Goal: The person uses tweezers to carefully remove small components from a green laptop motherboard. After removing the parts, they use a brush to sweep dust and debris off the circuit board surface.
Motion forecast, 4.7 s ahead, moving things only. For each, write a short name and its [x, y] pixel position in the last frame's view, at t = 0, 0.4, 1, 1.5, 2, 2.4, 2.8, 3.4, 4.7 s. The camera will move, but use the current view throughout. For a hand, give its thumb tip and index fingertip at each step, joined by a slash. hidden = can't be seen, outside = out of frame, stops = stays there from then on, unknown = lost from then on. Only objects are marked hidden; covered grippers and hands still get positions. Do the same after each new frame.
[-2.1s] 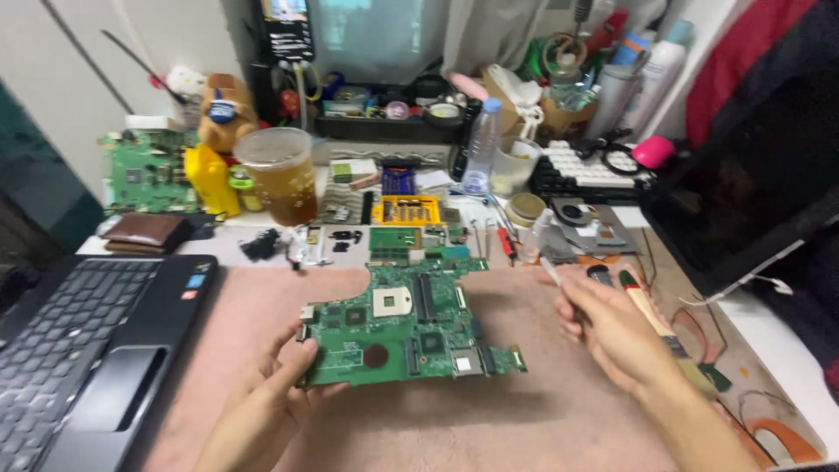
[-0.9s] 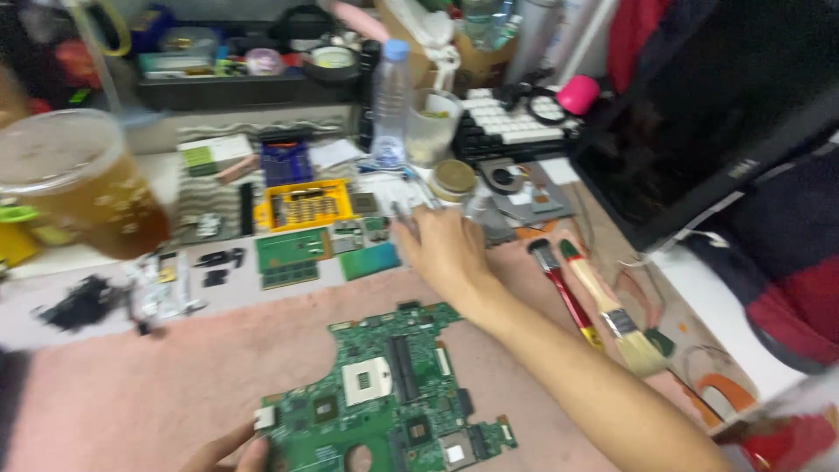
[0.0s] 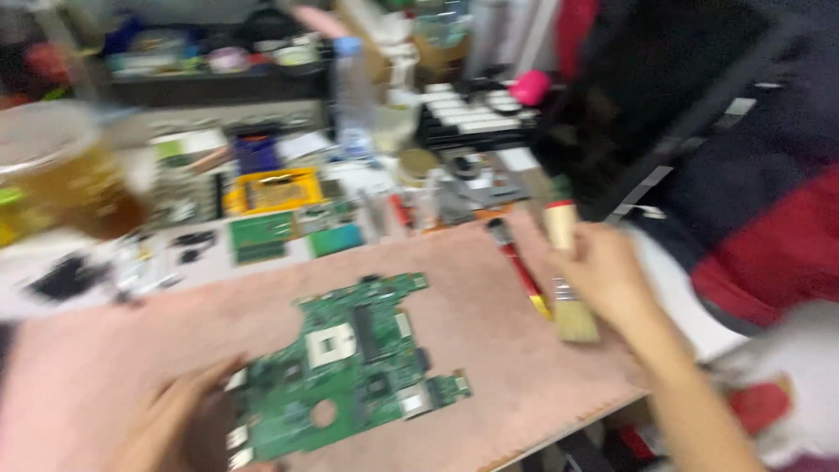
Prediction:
wooden paintbrush with green-tipped handle: [566, 260] [476, 288] [275, 341] [307, 359] [314, 369] [286, 389] [280, 405] [280, 415] [249, 364]
left hand: [240, 420]/[235, 361] outside/[210, 372] outside/[164, 379] outside/[171, 373] stops
right hand: [551, 256]/[552, 244] [441, 308]/[445, 302] [221, 368]/[221, 351] [247, 390]/[245, 391] [256, 403]/[252, 413] [232, 417]/[234, 427] [230, 437]/[240, 448] [215, 462]/[243, 460] [193, 394]/[215, 406]

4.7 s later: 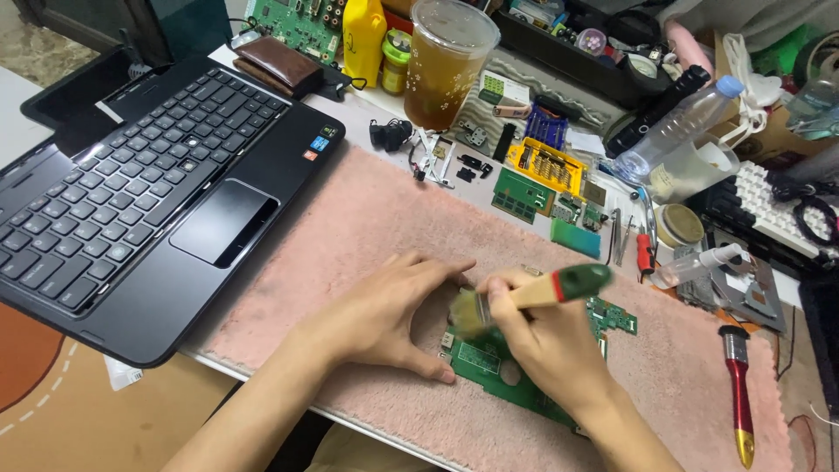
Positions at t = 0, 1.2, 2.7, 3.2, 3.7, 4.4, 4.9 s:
wooden paintbrush with green-tipped handle: [527, 296] [557, 280] [538, 297] [550, 312] [572, 321] [565, 315] [553, 328]
left hand: [449, 385]/[474, 262] [450, 388]/[476, 261] [465, 387]/[488, 263] [465, 390]/[490, 269] stops
right hand: [497, 289]/[486, 306] [503, 284]/[506, 274] [510, 308]/[505, 312] [518, 325]/[507, 326] [527, 332]/[513, 329] [529, 332]/[518, 335] [526, 348]/[534, 358]

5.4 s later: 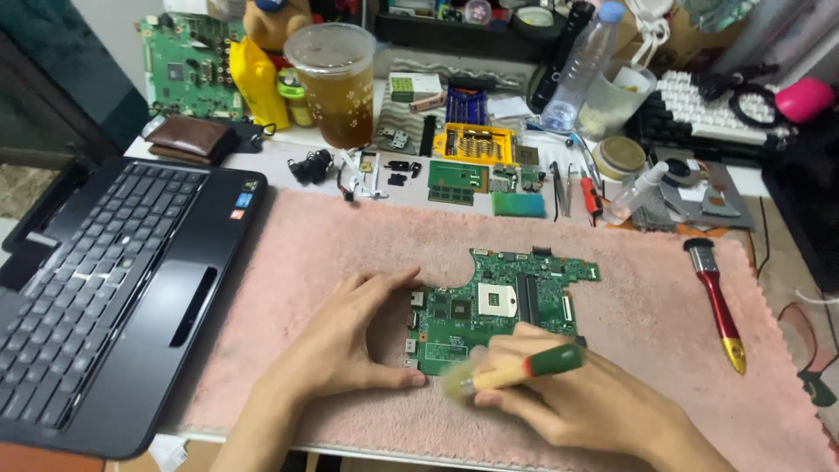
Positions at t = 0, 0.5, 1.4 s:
wooden paintbrush with green-tipped handle: [509, 371] [598, 297] [516, 272]
left hand: [420, 386]/[419, 266] [463, 408]/[456, 286] [472, 390]/[467, 308]
right hand: [488, 393]/[486, 397] [534, 298]/[526, 262] [497, 284]/[500, 309]

